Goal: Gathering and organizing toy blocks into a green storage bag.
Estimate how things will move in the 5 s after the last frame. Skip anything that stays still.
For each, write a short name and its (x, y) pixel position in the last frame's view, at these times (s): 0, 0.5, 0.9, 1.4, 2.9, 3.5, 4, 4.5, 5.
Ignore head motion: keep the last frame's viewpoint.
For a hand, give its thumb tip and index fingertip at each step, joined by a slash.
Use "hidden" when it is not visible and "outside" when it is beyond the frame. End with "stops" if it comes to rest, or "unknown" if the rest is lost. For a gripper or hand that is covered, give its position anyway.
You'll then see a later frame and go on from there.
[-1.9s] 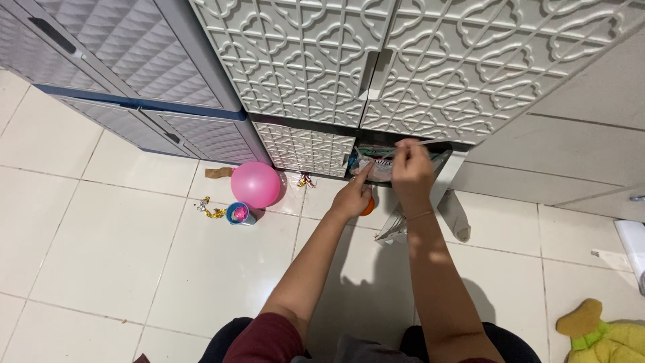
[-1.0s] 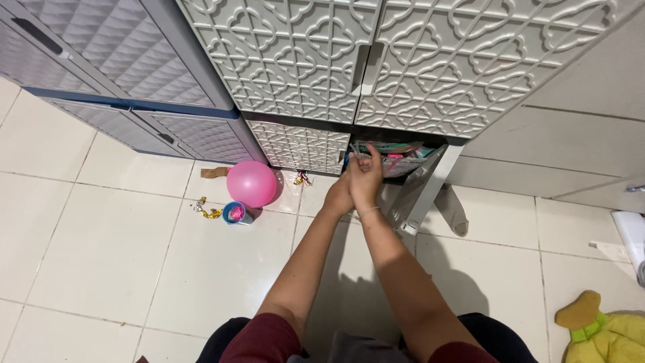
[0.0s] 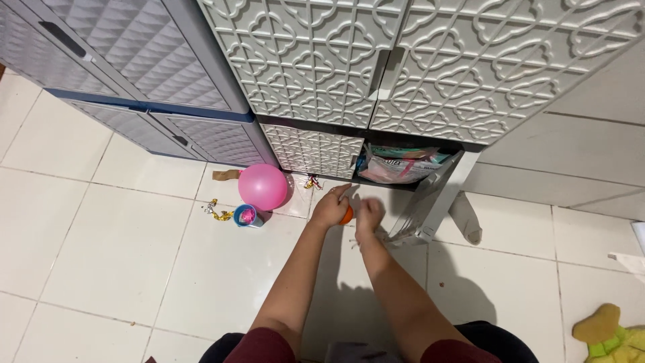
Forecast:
small orange ball: (346, 214) (357, 250) (351, 208) (351, 188) (335, 186) (322, 196) (239, 216) (125, 311) outside
white patterned cabinet door: (436, 198) (437, 203) (402, 171) (394, 172) (391, 161) (387, 159) (387, 159) (387, 159) hidden
left hand: (345, 196)/(348, 181) (382, 253)/(370, 243) (358, 183)/(345, 180) (334, 164)/(343, 172) (325, 164)/(332, 158) (312, 175)/(321, 173) (218, 212)/(227, 210) (89, 304)/(108, 293) outside
right hand: (363, 199)/(362, 200) (390, 245)/(386, 252) (364, 189)/(353, 183) (353, 185)/(345, 178) (339, 156)/(348, 165) (372, 179)/(357, 181) (234, 214)/(221, 210) (103, 312)/(95, 311) outside

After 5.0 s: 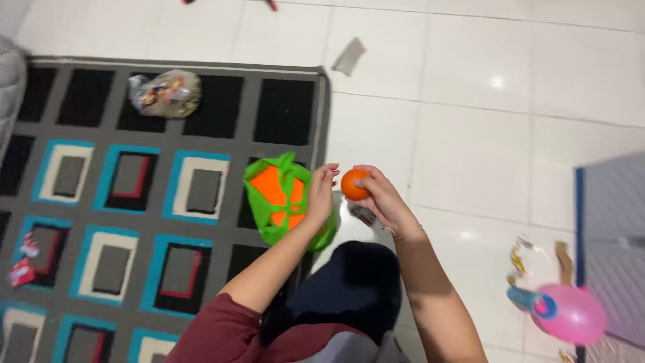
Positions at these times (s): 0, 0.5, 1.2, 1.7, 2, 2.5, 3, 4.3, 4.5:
small orange ball: (355, 185) (283, 188) (256, 170) hidden hidden hidden hidden hidden hidden
green fabric bag of toy blocks: (284, 200) (264, 187) (271, 156) (299, 157) (301, 160) (310, 158) (307, 159) (317, 162) (317, 162)
left hand: (331, 172)/(337, 167) (270, 199)/(252, 189) (227, 174)/(238, 179) (279, 176)/(282, 176) (274, 148)/(272, 149) (291, 144)/(295, 156) (308, 145)/(308, 132) (302, 158)/(307, 149) (304, 157)/(307, 148)
right hand: (361, 178)/(353, 169) (283, 184)/(273, 181) (251, 177)/(254, 160) (289, 188)/(279, 179) (313, 158)/(313, 136) (328, 115)/(330, 120) (281, 137)/(280, 136) (315, 160)/(311, 145) (318, 147)/(317, 144)

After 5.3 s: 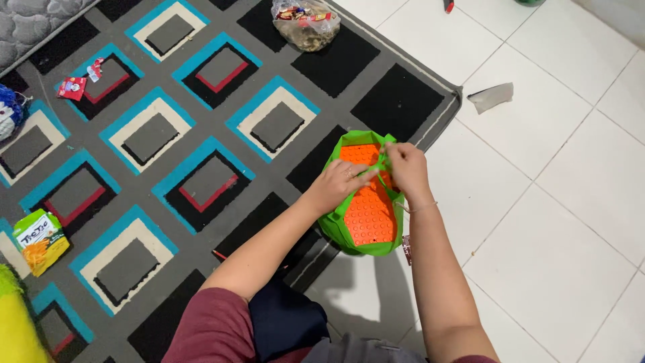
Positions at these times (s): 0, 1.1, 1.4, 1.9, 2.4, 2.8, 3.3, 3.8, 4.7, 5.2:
green fabric bag of toy blocks: (363, 193) (373, 198) (370, 199) (368, 194) (363, 194) (357, 196) (363, 200) (360, 203) (354, 204) (353, 202)
left hand: (362, 186)/(377, 171) (380, 181)/(379, 187) (377, 200)/(382, 184) (366, 194)/(358, 171) (358, 187)/(362, 186) (362, 193)/(355, 191) (357, 193)/(363, 192) (355, 207)/(356, 210) (358, 194)/(356, 201) (357, 191)/(341, 204)
right hand: (386, 147)/(383, 158) (434, 178)/(427, 185) (397, 164)/(392, 175) (389, 197)/(394, 182) (369, 201)/(384, 190) (338, 210)/(353, 186) (368, 206)/(379, 194) (382, 192)/(387, 189) (400, 179)/(405, 166) (366, 199)/(363, 193)

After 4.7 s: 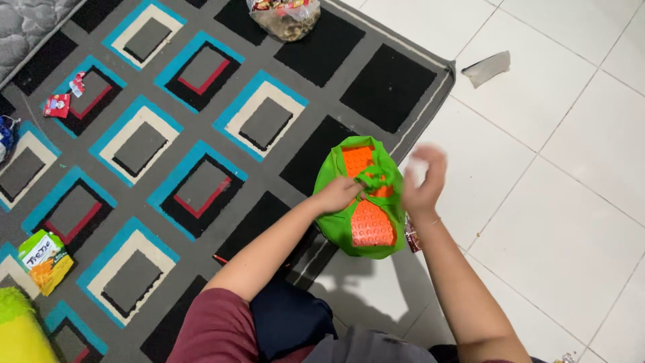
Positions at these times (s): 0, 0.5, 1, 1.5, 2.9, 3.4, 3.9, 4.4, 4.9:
green fabric bag of toy blocks: (361, 197) (359, 195) (358, 195) (358, 192) (363, 197) (365, 197) (362, 196) (428, 208) outside
left hand: (364, 187)/(363, 194) (363, 183)/(348, 198) (361, 187)/(357, 177) (357, 190)/(355, 177) (361, 207)/(360, 202) (370, 210)/(361, 189) (367, 201)/(360, 191) (448, 216)/(429, 206) unknown
right hand: (404, 169)/(409, 155) (371, 192)/(367, 185) (362, 193)/(363, 186) (364, 196)/(367, 187) (374, 183)/(392, 179) (403, 168)/(413, 155) (397, 195)/(380, 192) (472, 272)/(517, 249) outside

